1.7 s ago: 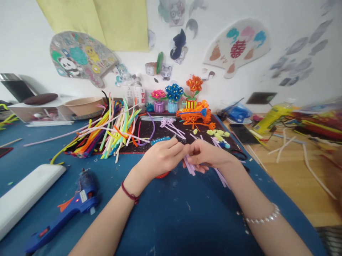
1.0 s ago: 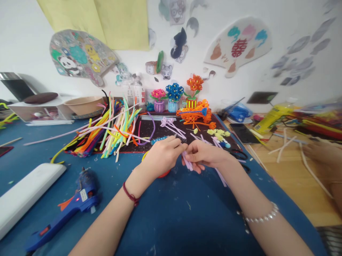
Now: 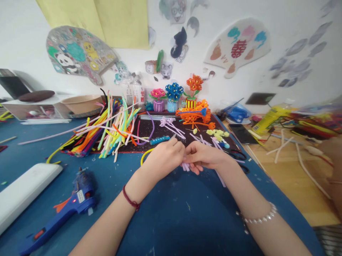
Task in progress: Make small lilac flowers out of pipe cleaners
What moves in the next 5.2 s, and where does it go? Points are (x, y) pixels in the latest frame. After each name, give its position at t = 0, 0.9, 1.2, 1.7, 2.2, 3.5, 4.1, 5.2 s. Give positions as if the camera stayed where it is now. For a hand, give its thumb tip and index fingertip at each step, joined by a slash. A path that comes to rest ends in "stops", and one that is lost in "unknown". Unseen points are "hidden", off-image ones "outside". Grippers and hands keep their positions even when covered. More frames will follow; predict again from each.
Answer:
bunch of short lilac pipe cleaners: (185, 164) (181, 157) (183, 163) (185, 163) (186, 163) (182, 153) (217, 125) (201, 129)
long lilac pipe cleaner: hidden hidden hidden hidden hidden hidden (211, 152) (188, 134)
left hand: (180, 153)/(177, 156) (179, 143)/(171, 155) (182, 147)/(174, 158) (184, 147)/(174, 159) (185, 144)/(174, 156) (180, 144)/(176, 153) (199, 162)/(208, 157) (181, 138)/(180, 140)
right hand: (180, 162)/(188, 167) (178, 166)/(186, 170) (180, 170)/(188, 175) (182, 171)/(188, 176) (184, 173)/(188, 177) (178, 161)/(188, 166) (209, 126)/(214, 134) (196, 133)/(197, 136)

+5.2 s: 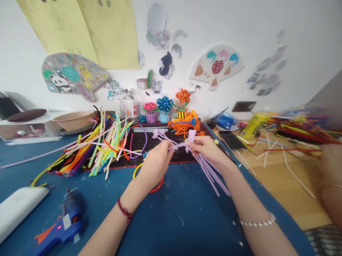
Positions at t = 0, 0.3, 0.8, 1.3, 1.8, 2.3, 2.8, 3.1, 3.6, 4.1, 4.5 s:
bunch of short lilac pipe cleaners: (190, 140) (183, 146) (180, 149) (170, 139) (168, 143) (167, 142) (167, 143) (167, 142) stops
long lilac pipe cleaner: (178, 146) (169, 146) (168, 145) (163, 138) (162, 145) (164, 144) stops
left hand: (172, 150)/(171, 152) (169, 147)/(165, 153) (166, 145)/(165, 153) (161, 137)/(161, 144) (159, 145)/(161, 149) (163, 145)/(163, 147) (163, 146)/(163, 149) (162, 146)/(163, 147) (164, 146)/(164, 151) (164, 148)/(164, 154) (166, 147)/(166, 139)
right hand: (185, 144)/(187, 147) (178, 152)/(183, 156) (174, 156)/(180, 159) (169, 145)/(171, 151) (167, 146)/(169, 150) (168, 144)/(171, 150) (167, 145)/(169, 151) (168, 144)/(169, 149) (169, 144)/(170, 150) (170, 144)/(170, 144) (169, 145)/(169, 145)

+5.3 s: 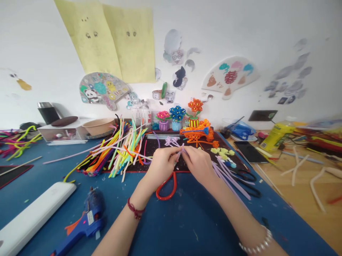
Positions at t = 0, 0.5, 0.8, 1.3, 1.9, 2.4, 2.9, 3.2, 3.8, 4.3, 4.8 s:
bunch of short lilac pipe cleaners: (182, 149) (181, 148) (181, 150) (180, 151) (181, 151) (180, 150) (181, 152) (183, 158) (188, 161) (184, 157) (193, 165)
left hand: (177, 155)/(185, 148) (176, 157)/(184, 143) (175, 158)/(183, 145) (178, 157)/(183, 145) (175, 157)/(183, 145) (172, 158)/(177, 153) (174, 157)/(178, 161) (184, 158)/(184, 167) (175, 161)/(177, 164) (182, 161)/(183, 167) (181, 159)/(182, 163)
right hand: (183, 151)/(182, 153) (183, 151)/(181, 151) (184, 151)/(182, 154) (183, 152)/(183, 155) (182, 152)/(182, 157) (182, 152)/(182, 155) (187, 153)/(182, 159) (188, 153)/(183, 159) (182, 159)/(183, 165) (189, 153)/(187, 160) (183, 157)/(183, 166)

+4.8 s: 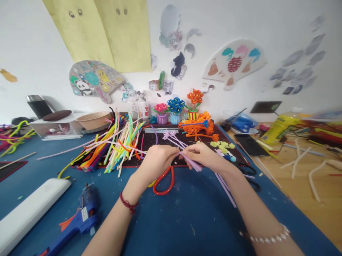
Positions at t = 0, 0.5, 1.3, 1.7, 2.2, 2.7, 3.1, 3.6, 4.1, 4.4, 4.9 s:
bunch of short lilac pipe cleaners: (190, 160) (188, 157) (187, 158) (185, 157) (183, 151) (185, 157) (185, 152) (183, 151) (184, 150) (182, 152) (180, 153)
right hand: (180, 152)/(180, 161) (179, 154)/(184, 161) (185, 146)/(179, 161) (177, 156)/(184, 161) (179, 150)/(183, 157) (180, 152)/(180, 157) (179, 149)/(181, 154) (188, 150)/(187, 159) (187, 150)/(188, 157) (187, 150)/(185, 158) (179, 150)/(181, 157)

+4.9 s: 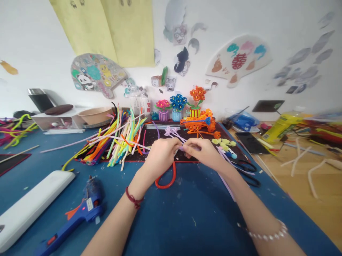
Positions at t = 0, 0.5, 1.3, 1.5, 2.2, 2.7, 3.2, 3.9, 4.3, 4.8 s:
bunch of short lilac pipe cleaners: (182, 148) (189, 152) (190, 159) (190, 156) (180, 148) (189, 153) (203, 157) (199, 158) (190, 154) (186, 144)
left hand: (175, 147)/(179, 152) (176, 151)/(181, 154) (175, 148)/(182, 151) (172, 149)/(178, 152) (173, 147)/(173, 150) (178, 147)/(182, 149) (187, 148)/(184, 150) (190, 146)/(185, 155) (182, 147)/(179, 151) (186, 140)/(182, 148)
right hand: (181, 145)/(183, 152) (181, 151)/(186, 155) (185, 148)/(182, 157) (181, 149)/(182, 156) (180, 149)/(182, 155) (185, 150)/(185, 157) (187, 149)/(194, 157) (186, 150)/(189, 159) (185, 149)/(185, 157) (185, 144)/(184, 151)

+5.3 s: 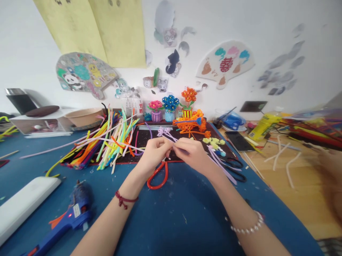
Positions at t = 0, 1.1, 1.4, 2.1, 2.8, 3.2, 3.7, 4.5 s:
bunch of short lilac pipe cleaners: (176, 146) (186, 129) (189, 132) (186, 132) (174, 127) (173, 126) (174, 126) (171, 127)
long lilac pipe cleaner: hidden (173, 156) (180, 161) (193, 165) hidden hidden (187, 158) hidden
left hand: (174, 144)/(169, 153) (177, 145)/(176, 148) (181, 148)/(182, 151) (183, 146)/(182, 152) (174, 141)/(173, 142) (175, 142)/(174, 141) (175, 141)/(174, 141) (175, 140)/(170, 137)
right hand: (175, 147)/(176, 157) (191, 131)/(194, 122) (181, 136)/(179, 142) (178, 139)/(175, 140) (175, 144)/(172, 148) (175, 143)/(172, 147) (174, 143)/(174, 145) (172, 145)/(172, 148)

